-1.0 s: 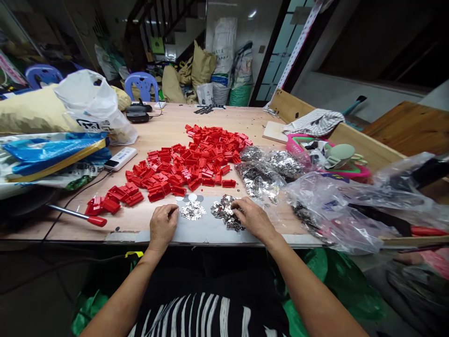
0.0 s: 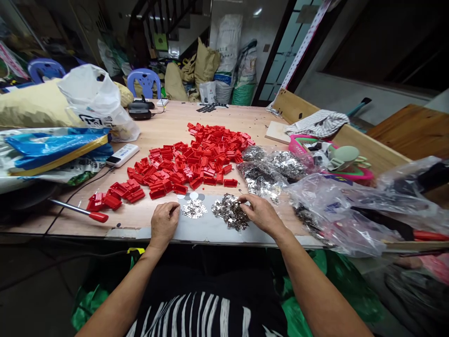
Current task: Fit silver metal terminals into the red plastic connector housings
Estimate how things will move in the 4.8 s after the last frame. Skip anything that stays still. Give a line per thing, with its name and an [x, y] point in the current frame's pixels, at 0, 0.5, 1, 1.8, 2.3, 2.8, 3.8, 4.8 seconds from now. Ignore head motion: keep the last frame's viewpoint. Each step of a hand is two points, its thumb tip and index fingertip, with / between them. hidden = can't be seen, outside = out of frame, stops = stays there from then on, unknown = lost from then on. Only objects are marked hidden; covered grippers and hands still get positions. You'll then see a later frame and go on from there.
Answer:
large pile of silver metal terminals: [230, 212] [232, 212] [232, 212] [232, 212] [232, 212] [239, 215] [238, 213] [245, 212]
left hand: [178, 207]/[180, 207] [178, 207]/[179, 207] [178, 208]/[179, 207] [178, 208]/[178, 207] [180, 208]/[181, 205] [237, 206]/[238, 201] [225, 202]/[230, 201] [245, 218]/[243, 206]
right hand: [243, 205]/[237, 203] [250, 207]/[240, 203] [248, 204]/[243, 202] [248, 201]/[245, 198] [250, 201]/[250, 199] [241, 201]/[242, 201] [252, 198]/[243, 192] [249, 197]/[241, 197]

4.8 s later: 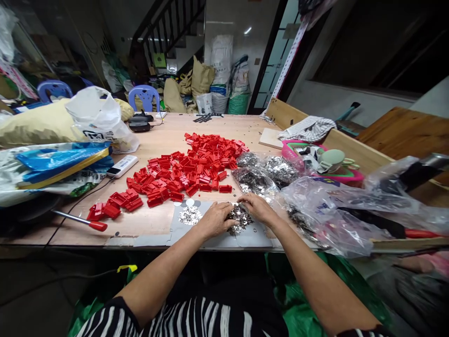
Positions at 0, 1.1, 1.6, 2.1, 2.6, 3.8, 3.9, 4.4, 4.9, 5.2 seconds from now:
red plastic connector housing: [225, 189] [225, 189] [225, 189] [224, 188] [201, 230] [198, 251] [198, 251] [198, 252] [201, 252] [200, 244]
large pile of silver metal terminals: [239, 217] [228, 216] stops
left hand: [239, 223]/[237, 211] [220, 235]/[224, 222] [225, 252]/[228, 236] [221, 245]/[224, 228] [208, 238]/[205, 219] [201, 255]/[197, 245] [201, 255]/[198, 245] [201, 255]/[198, 246] [205, 256]/[200, 246] [204, 251]/[199, 238]
right hand: [244, 202]/[236, 203] [241, 216]/[238, 214] [240, 218]/[235, 215] [229, 189]/[227, 186] [207, 230]/[204, 231] [234, 233]/[234, 233] [234, 233]/[233, 232] [243, 233]/[240, 230] [239, 235]/[239, 232] [244, 233]/[242, 231]

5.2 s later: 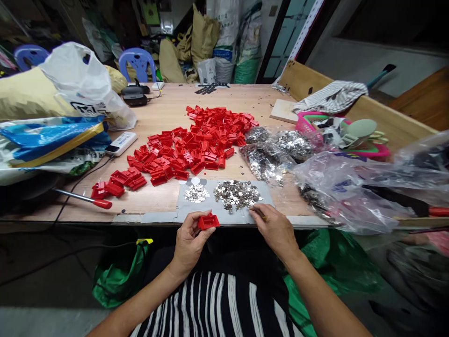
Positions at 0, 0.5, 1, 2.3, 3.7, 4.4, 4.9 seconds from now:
red plastic connector housing: [208, 222] [207, 222] [204, 224] [204, 225] [179, 213] [181, 212] [186, 212]
small yellow-handled screwdriver: hidden [227, 221] [221, 220] [226, 216] hidden hidden [209, 204]
left hand: [213, 228]/[207, 215] [214, 229]/[211, 213] [211, 229]/[210, 215] [211, 230]/[209, 215] [187, 216]/[182, 207] [188, 215]/[184, 205] [192, 218]/[189, 201]
right hand: [253, 211]/[251, 209] [224, 221]/[220, 221] [219, 221]/[212, 221] [214, 218]/[219, 219] [212, 194]/[213, 193] [211, 193]/[211, 193] [197, 209]/[201, 204]

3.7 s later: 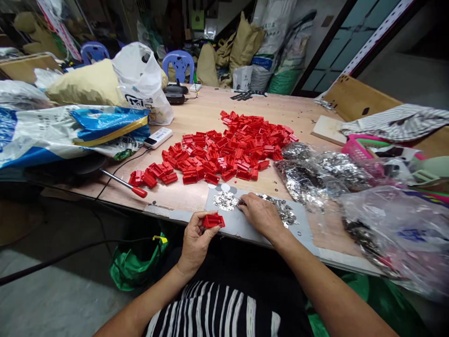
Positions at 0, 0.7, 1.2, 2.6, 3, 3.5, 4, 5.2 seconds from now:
red plastic connector housing: [213, 221] [216, 220] [221, 222] [217, 219] [219, 218] [219, 217] [225, 223] [180, 205]
small yellow-handled screwdriver: hidden hidden [243, 218] [235, 226] [230, 225] hidden hidden hidden
left hand: [219, 225]/[214, 214] [221, 225]/[217, 213] [224, 228]/[223, 209] [223, 225]/[226, 209] [222, 225]/[229, 210] [221, 224]/[225, 212] [221, 214]/[218, 217] [186, 202]/[186, 204]
right hand: [241, 206]/[242, 205] [241, 204]/[241, 205] [229, 220]/[233, 215] [234, 226]/[227, 223] [233, 227]/[226, 226] [229, 226]/[224, 225] [235, 226]/[227, 209] [244, 212]/[242, 210]

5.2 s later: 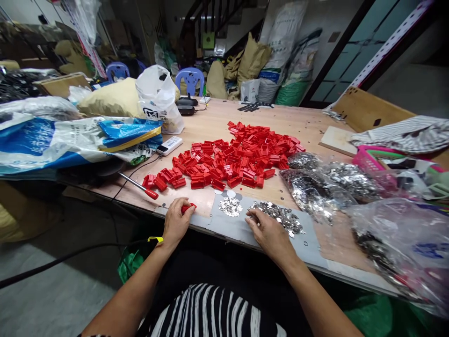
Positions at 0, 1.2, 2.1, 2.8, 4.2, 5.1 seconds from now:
red plastic connector housing: [218, 185] [208, 190] [223, 223] [225, 229] [233, 241] [234, 248]
left hand: [193, 206]/[193, 208] [201, 191]/[203, 189] [221, 223]/[223, 209] [223, 227]/[225, 217] [232, 232]/[233, 234] [235, 236]/[234, 234]
right hand: [249, 218]/[247, 216] [256, 214]/[253, 213] [247, 226]/[250, 224] [254, 219]/[254, 220] [245, 236]/[236, 237] [241, 238]/[246, 239]

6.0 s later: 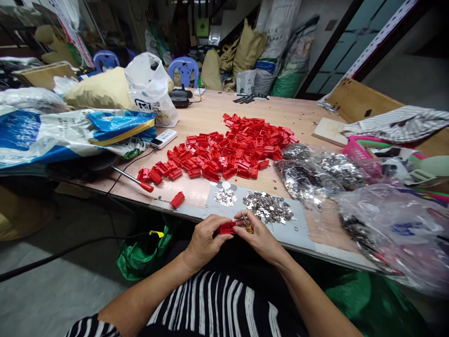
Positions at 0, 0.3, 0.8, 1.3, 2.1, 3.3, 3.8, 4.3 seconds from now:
red plastic connector housing: [227, 227] [227, 231] [220, 229] [217, 222] [214, 221] [220, 210] [218, 213] [217, 213]
small yellow-handled screwdriver: [248, 226] [247, 229] [242, 228] hidden hidden [234, 216] [244, 218] [230, 221]
left hand: [233, 236]/[234, 222] [231, 240]/[231, 227] [223, 236]/[220, 222] [222, 228]/[214, 216] [220, 227]/[213, 214] [223, 212]/[221, 197] [225, 220]/[222, 205] [222, 220]/[226, 206]
right hand: [234, 225]/[236, 220] [233, 231]/[233, 224] [229, 227]/[229, 222] [234, 200]/[231, 198] [231, 200]/[230, 200] [231, 215]/[228, 221] [233, 219]/[232, 209] [232, 221]/[226, 219]

